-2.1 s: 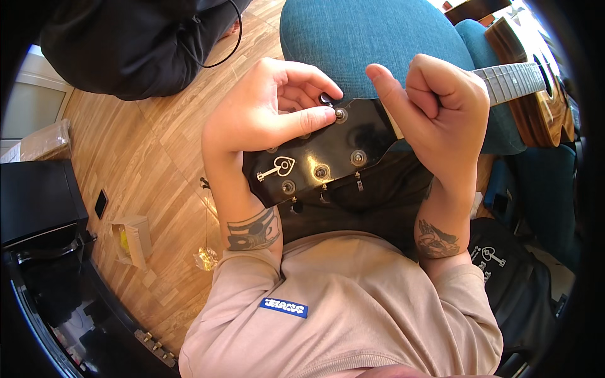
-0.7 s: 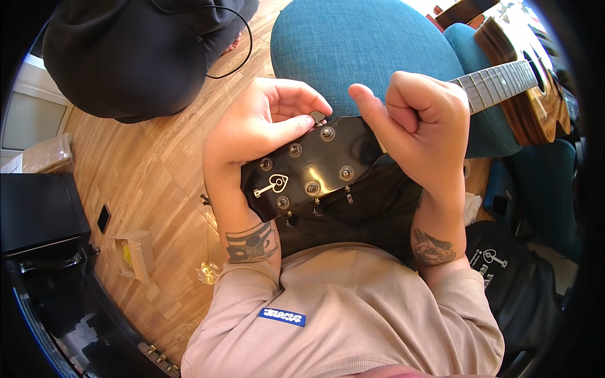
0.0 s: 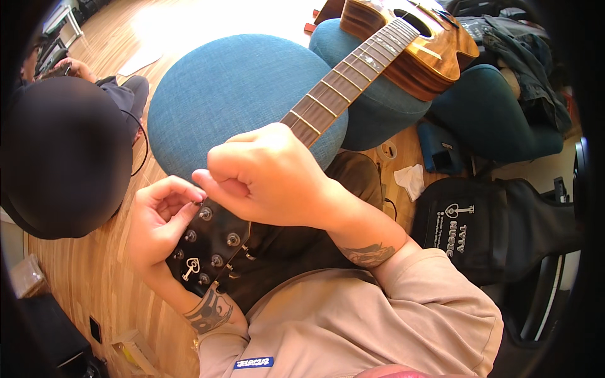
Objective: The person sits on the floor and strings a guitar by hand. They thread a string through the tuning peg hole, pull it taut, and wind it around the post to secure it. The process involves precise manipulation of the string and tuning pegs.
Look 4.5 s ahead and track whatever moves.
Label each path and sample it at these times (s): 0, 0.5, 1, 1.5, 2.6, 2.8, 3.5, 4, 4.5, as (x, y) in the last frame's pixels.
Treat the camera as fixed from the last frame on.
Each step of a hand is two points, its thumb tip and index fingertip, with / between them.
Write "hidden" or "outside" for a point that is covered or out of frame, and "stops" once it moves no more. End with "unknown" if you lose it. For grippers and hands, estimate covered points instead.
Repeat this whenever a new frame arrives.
thin steel guitar string: (331, 90) (344, 83) (220, 192) (221, 194) (328, 87) (337, 86) stops
left hand: (192, 204)/(198, 195) (192, 200)/(199, 191) (201, 198)/(208, 191) (204, 200)/(208, 198) (195, 203)/(200, 197) (195, 199)/(197, 199) (201, 194)/(205, 194) (194, 204)/(205, 192) (201, 205)/(204, 197)
right hand: (201, 180)/(246, 184) (205, 184)/(235, 187) (213, 170)/(266, 170) (213, 170)/(269, 171) (206, 186)/(243, 184) (203, 182)/(252, 182) (208, 184)/(247, 185) stops

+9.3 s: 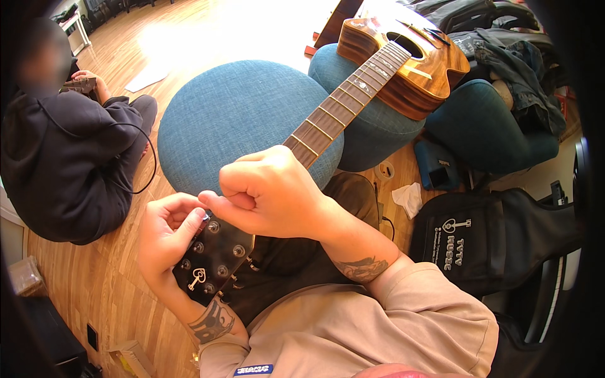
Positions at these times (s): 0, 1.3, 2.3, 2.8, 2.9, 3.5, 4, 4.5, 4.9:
black tuning peg knob: (205, 215) (206, 214) (208, 216) (217, 207) (219, 207) (211, 206) hidden hidden hidden
thin steel guitar string: (332, 109) (331, 108) (331, 110) (244, 191) (228, 207) (228, 205) (230, 206) (240, 218) (244, 217)
left hand: (200, 214)/(206, 212) (200, 214)/(203, 211) (203, 218)/(209, 210) (215, 208)/(216, 203) (217, 210)/(218, 204) (209, 208)/(211, 200) (218, 226)/(216, 217) (219, 228)/(218, 220) (218, 223)/(218, 217)
right hand: (207, 201)/(259, 201) (210, 206)/(249, 203) (210, 206)/(249, 205) (222, 185)/(276, 190) (223, 183)/(277, 187) (223, 169)/(278, 180) (243, 183)/(274, 182) (254, 211)/(274, 202) (257, 220)/(241, 212)

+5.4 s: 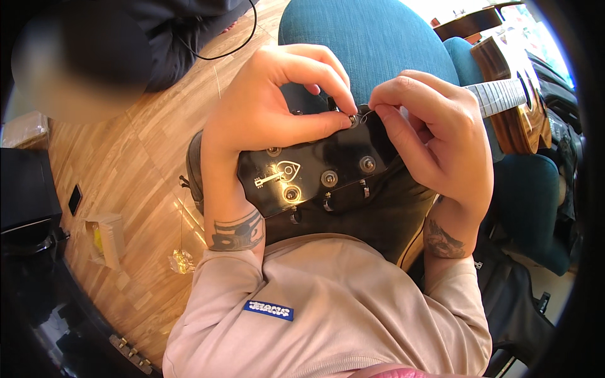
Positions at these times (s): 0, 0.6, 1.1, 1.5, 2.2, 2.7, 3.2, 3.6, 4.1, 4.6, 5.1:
thin steel guitar string: (366, 114) (359, 103) (352, 100) (347, 105) (347, 103) (347, 105) (351, 102) (357, 105) (371, 112) (370, 113) (355, 120)
left hand: (335, 120)/(348, 112) (323, 122)/(338, 106) (339, 107)/(338, 98) (341, 110)/(338, 104) (337, 107)/(331, 102) (338, 106)/(326, 103) (345, 104)/(328, 102) (341, 112)/(342, 103) (342, 121)/(356, 111) (348, 119)/(356, 116) (346, 116)/(347, 106)
right hand: (394, 103)/(380, 99) (380, 72)/(387, 86) (375, 83)/(370, 91) (364, 107)/(362, 96) (381, 107)/(368, 101) (369, 113)/(364, 106) (363, 97)/(367, 91) (375, 107)/(380, 101) (393, 110)/(395, 106) (386, 117)/(390, 110) (369, 115)/(372, 108)

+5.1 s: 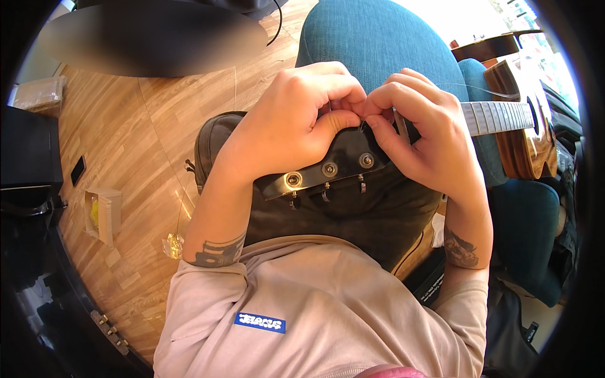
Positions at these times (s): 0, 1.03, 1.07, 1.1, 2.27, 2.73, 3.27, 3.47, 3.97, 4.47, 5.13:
thin steel guitar string: (363, 121) (366, 118) (366, 118) (367, 118) (355, 146) (359, 118) (361, 116) (362, 108) (347, 132) (354, 138) (355, 136)
left hand: (354, 117)/(357, 107) (357, 118)/(359, 113) (356, 118)/(360, 113) (355, 119)/(360, 113) (334, 116)/(353, 109) (340, 121)/(354, 105) (343, 121)/(346, 109) (340, 106)/(340, 97) (332, 121)/(331, 108) (336, 131)/(341, 122) (332, 128)/(342, 115)
right hand: (377, 117)/(380, 110) (387, 124)/(377, 117) (388, 122)/(378, 116) (390, 122)/(379, 116) (366, 139)/(373, 135) (370, 117)/(375, 112) (370, 116)/(376, 111) (373, 113)/(378, 105) (367, 142)/(371, 135) (371, 139)/(378, 133) (373, 139)/(378, 134)

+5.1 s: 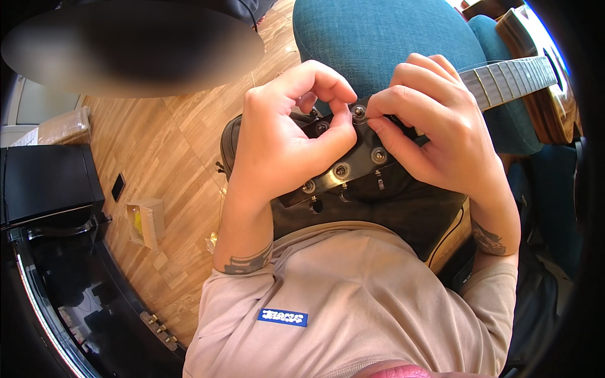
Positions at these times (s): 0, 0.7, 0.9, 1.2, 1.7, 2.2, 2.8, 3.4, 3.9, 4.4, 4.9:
thin steel guitar string: (361, 119) (373, 88) (372, 90) (370, 91) (365, 105) (369, 82) (370, 66) (360, 85) (361, 78) (363, 73) (366, 84)
left hand: (338, 114)/(344, 99) (364, 84)/(365, 69) (362, 90)/(362, 71) (365, 95)/(355, 70) (357, 106)/(363, 82) (358, 78)/(368, 55) (362, 71)/(360, 65) (352, 84)/(344, 77) (344, 77)/(345, 63) (357, 71)/(355, 57) (364, 92)/(344, 67)
right hand: (382, 119)/(383, 113) (398, 110)/(389, 92) (394, 111)/(386, 95) (389, 98)/(381, 78) (376, 113)/(383, 103) (380, 90)/(383, 86) (382, 71)/(391, 67) (376, 89)/(376, 84) (374, 77)/(369, 82) (378, 70)/(375, 77) (379, 81)/(379, 81)

